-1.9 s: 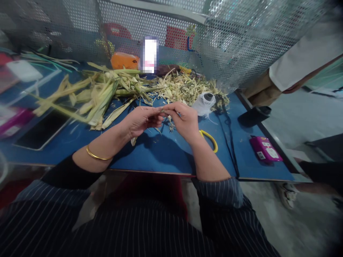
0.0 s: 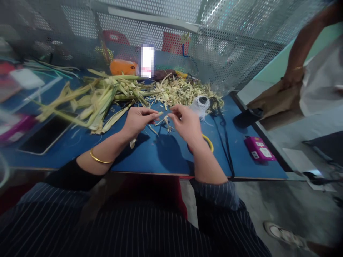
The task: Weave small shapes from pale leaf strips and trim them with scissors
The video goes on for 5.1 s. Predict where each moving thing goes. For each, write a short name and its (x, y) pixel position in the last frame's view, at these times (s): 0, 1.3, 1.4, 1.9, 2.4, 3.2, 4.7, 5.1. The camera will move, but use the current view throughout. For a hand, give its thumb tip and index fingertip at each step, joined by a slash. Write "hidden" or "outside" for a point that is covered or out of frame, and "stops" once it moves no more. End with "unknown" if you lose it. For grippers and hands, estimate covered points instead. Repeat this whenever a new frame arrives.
red and yellow scissors: (205, 141) (184, 119) (184, 119) (184, 120) (184, 120) (197, 137) (194, 136) (194, 136)
small folded leaf piece: (160, 114) (165, 99) (164, 100) (166, 102) (165, 101) (161, 100) (165, 118) (167, 119)
left hand: (162, 115)/(160, 114) (167, 101)/(165, 101) (167, 102)/(166, 103) (167, 104)/(167, 104) (168, 103)/(167, 104) (163, 100)/(161, 102) (168, 117)/(165, 119) (170, 119)/(168, 121)
right hand: (169, 115)/(170, 111) (177, 126)/(179, 115) (177, 126)/(178, 117) (178, 127)/(177, 119) (177, 127)/(176, 121) (198, 142)/(201, 137) (195, 118)/(193, 121) (199, 120)/(194, 121)

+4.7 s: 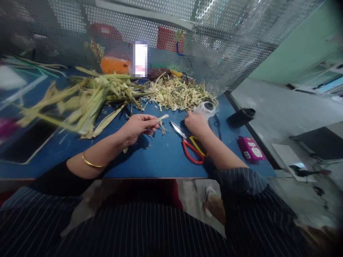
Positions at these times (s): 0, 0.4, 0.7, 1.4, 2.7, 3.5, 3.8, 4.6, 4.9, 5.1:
small folded leaf piece: (159, 121) (161, 123) (167, 128) (169, 129) (165, 126) (160, 127) (157, 127) hidden hidden hidden
length of white thread: hidden hidden (188, 127) (176, 140) hidden hidden hidden hidden hidden hidden
left hand: (162, 121)/(159, 122) (164, 123)/(162, 124) (171, 127)/(168, 132) (170, 130)/(169, 133) (166, 128)/(164, 130) (161, 129)/(161, 129) (160, 127)/(160, 128) (171, 154)/(168, 156) (161, 122)/(156, 131) (151, 113)/(151, 116)
right hand: (189, 119)/(188, 122) (193, 121)/(189, 122) (188, 137)/(184, 138) (195, 149)/(195, 141) (192, 144)/(194, 139) (160, 128)/(159, 126) (157, 128)/(158, 126) (172, 116)/(176, 118) (163, 117)/(167, 119) (165, 114)/(169, 115)

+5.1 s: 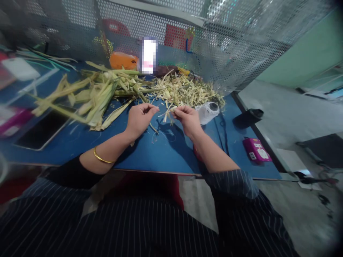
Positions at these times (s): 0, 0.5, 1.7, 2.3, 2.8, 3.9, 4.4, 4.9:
woven pale leaf figure: (168, 114) (166, 118) (165, 121) (166, 120) (165, 123) (167, 119) stops
left hand: (158, 107)/(158, 111) (168, 114)/(169, 118) (168, 118)/(168, 122) (168, 118)/(166, 121) (169, 124)/(167, 126) (172, 120)/(168, 117) (172, 120)/(166, 118) (170, 118)/(166, 118)
right hand: (172, 109)/(175, 111) (174, 111)/(177, 111) (168, 120)/(171, 120) (174, 114)/(172, 113) (168, 120)/(170, 123) (173, 115)/(175, 118) (171, 115)/(175, 118) (171, 115)/(174, 111)

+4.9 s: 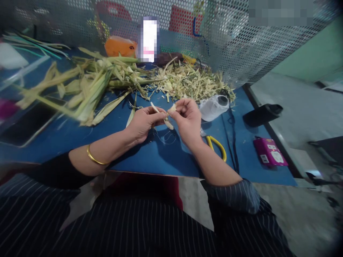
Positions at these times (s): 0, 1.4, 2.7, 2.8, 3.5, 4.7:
right hand: (171, 110)/(175, 105) (171, 114)/(169, 119) (166, 118)/(165, 118) (166, 118)/(165, 119) (171, 115)/(167, 117) (171, 113)/(170, 116)

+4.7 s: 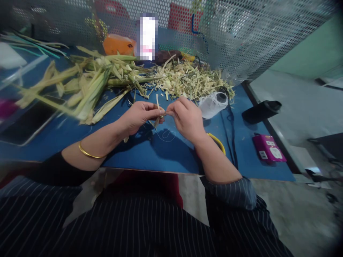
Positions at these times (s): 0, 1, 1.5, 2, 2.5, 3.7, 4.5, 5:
woven pale leaf figure: (160, 114) (160, 111) (160, 112) (155, 107) (155, 107) (155, 111) (163, 123) (163, 119)
length of white thread: (166, 135) (166, 135) (166, 135) (166, 135) (156, 131) (164, 115) (165, 122) (166, 117)
left hand: (168, 112)/(165, 117) (165, 115)/(165, 116) (168, 113)/(164, 118) (159, 106)/(158, 110) (159, 105)/(158, 110) (163, 110)/(159, 113) (170, 126)/(164, 129) (169, 120)/(164, 124)
right hand: (169, 110)/(168, 114) (168, 105)/(172, 123) (170, 109)/(170, 115) (163, 121)/(166, 120) (166, 133)/(161, 135) (169, 118)/(170, 117) (166, 117)/(169, 120) (165, 111)/(171, 116)

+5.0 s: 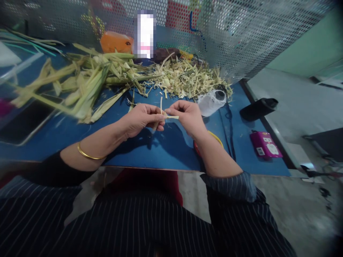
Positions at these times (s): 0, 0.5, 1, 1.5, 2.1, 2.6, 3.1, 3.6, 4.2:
woven pale leaf figure: (162, 116) (158, 108) (161, 116) (164, 118) (165, 115) (153, 103) (160, 115) (163, 114) (153, 103)
length of white thread: (166, 114) (163, 111) (165, 114) (167, 113) (169, 116) (159, 112) (166, 117) (167, 117) (159, 110)
left hand: (169, 118)/(163, 121) (164, 106)/(162, 106) (167, 121)/(164, 119) (171, 120)/(165, 117) (171, 118)/(168, 114) (159, 105)/(158, 106) (166, 120)/(164, 119) (171, 119)/(169, 114) (159, 105)/(156, 105)
right hand: (165, 109)/(171, 114) (164, 112)/(166, 119) (168, 109)/(167, 115) (167, 108)/(172, 112) (165, 111)/(170, 114) (163, 117)/(162, 122) (170, 110)/(169, 117) (165, 111)/(169, 117) (163, 115)/(163, 120)

